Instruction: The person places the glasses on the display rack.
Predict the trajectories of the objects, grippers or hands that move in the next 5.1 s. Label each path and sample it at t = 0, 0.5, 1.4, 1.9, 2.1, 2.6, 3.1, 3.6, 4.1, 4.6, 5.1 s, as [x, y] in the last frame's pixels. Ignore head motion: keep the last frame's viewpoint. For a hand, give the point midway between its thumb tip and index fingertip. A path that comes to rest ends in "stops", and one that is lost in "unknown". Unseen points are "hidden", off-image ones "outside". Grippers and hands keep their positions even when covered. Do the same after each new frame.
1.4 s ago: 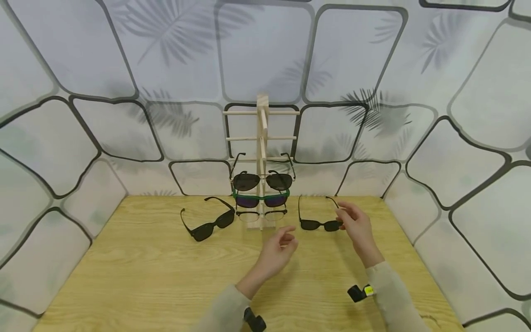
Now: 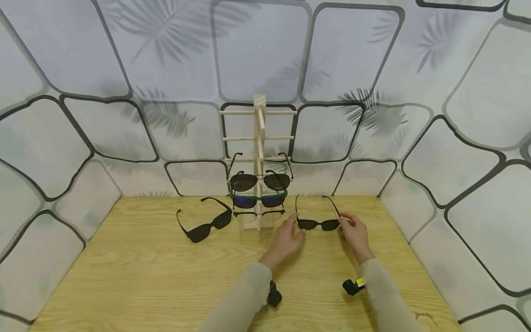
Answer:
black thin-framed sunglasses: [319, 222] [319, 223] [322, 227] [325, 225] [328, 224] [338, 218] [343, 209] [345, 204] [346, 198] [342, 194] [332, 190]
left hand: [301, 220] [302, 220] [303, 217] [307, 217] [309, 215] [318, 207] [320, 198] [320, 192] [319, 187] [313, 182] [300, 181]
right hand: [340, 215] [339, 215] [341, 218] [345, 217] [349, 215] [359, 207] [366, 199] [369, 192] [373, 186] [372, 179] [361, 173]

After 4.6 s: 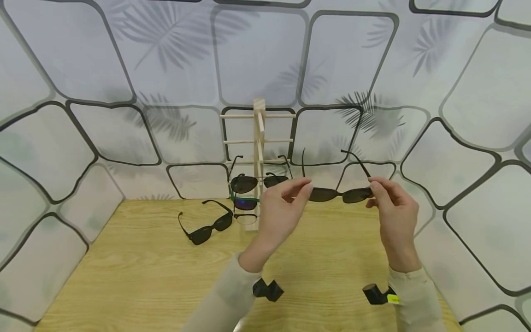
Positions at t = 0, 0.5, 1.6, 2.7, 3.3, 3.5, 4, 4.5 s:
black thin-framed sunglasses: [339, 194] [329, 190] [297, 183] [268, 179] [266, 170] [264, 166] [262, 160] [261, 158]
left hand: [312, 183] [299, 181] [265, 179] [238, 170] [232, 160] [231, 156] [230, 149] [230, 146]
right hand: [370, 180] [359, 174] [328, 167] [301, 162] [297, 156] [295, 154] [292, 149] [290, 147]

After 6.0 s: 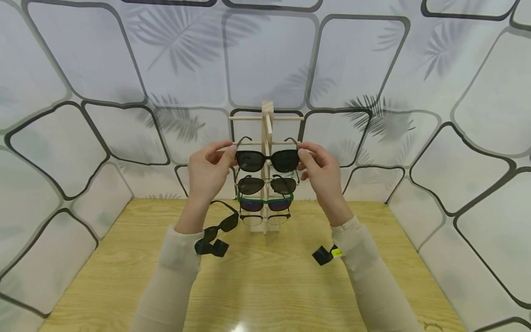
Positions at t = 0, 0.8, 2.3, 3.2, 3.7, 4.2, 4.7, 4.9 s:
left hand: [235, 145] [212, 175] [186, 231] [193, 230] [192, 229] [188, 229] [187, 232] [185, 233]
right hand: [299, 148] [293, 183] [215, 226] [223, 211] [223, 212] [222, 215] stops

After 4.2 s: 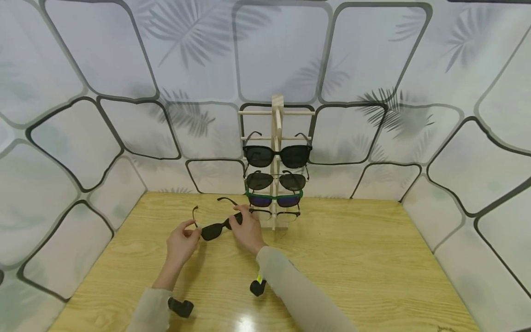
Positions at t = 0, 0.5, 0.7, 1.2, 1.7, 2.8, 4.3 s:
black thick-framed sunglasses: [223, 225] [221, 226] [219, 228] [212, 228] [199, 223] [186, 199] [216, 157]
left hand: [198, 224] [197, 226] [195, 227] [187, 225] [174, 218] [152, 190] [175, 144]
right hand: [232, 210] [234, 212] [234, 213] [230, 215] [221, 209] [215, 185] [254, 140]

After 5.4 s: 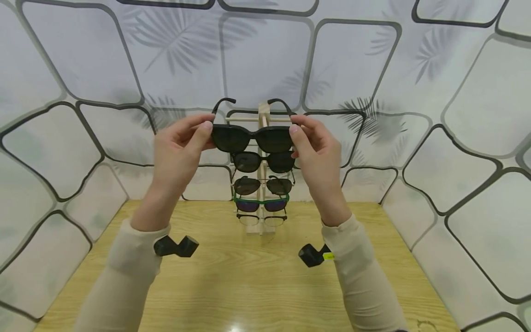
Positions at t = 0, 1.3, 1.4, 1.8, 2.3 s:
black thick-framed sunglasses: [252, 136] [267, 129] stops
left hand: [214, 122] [233, 114] stops
right hand: [291, 123] [302, 116] [301, 117] stops

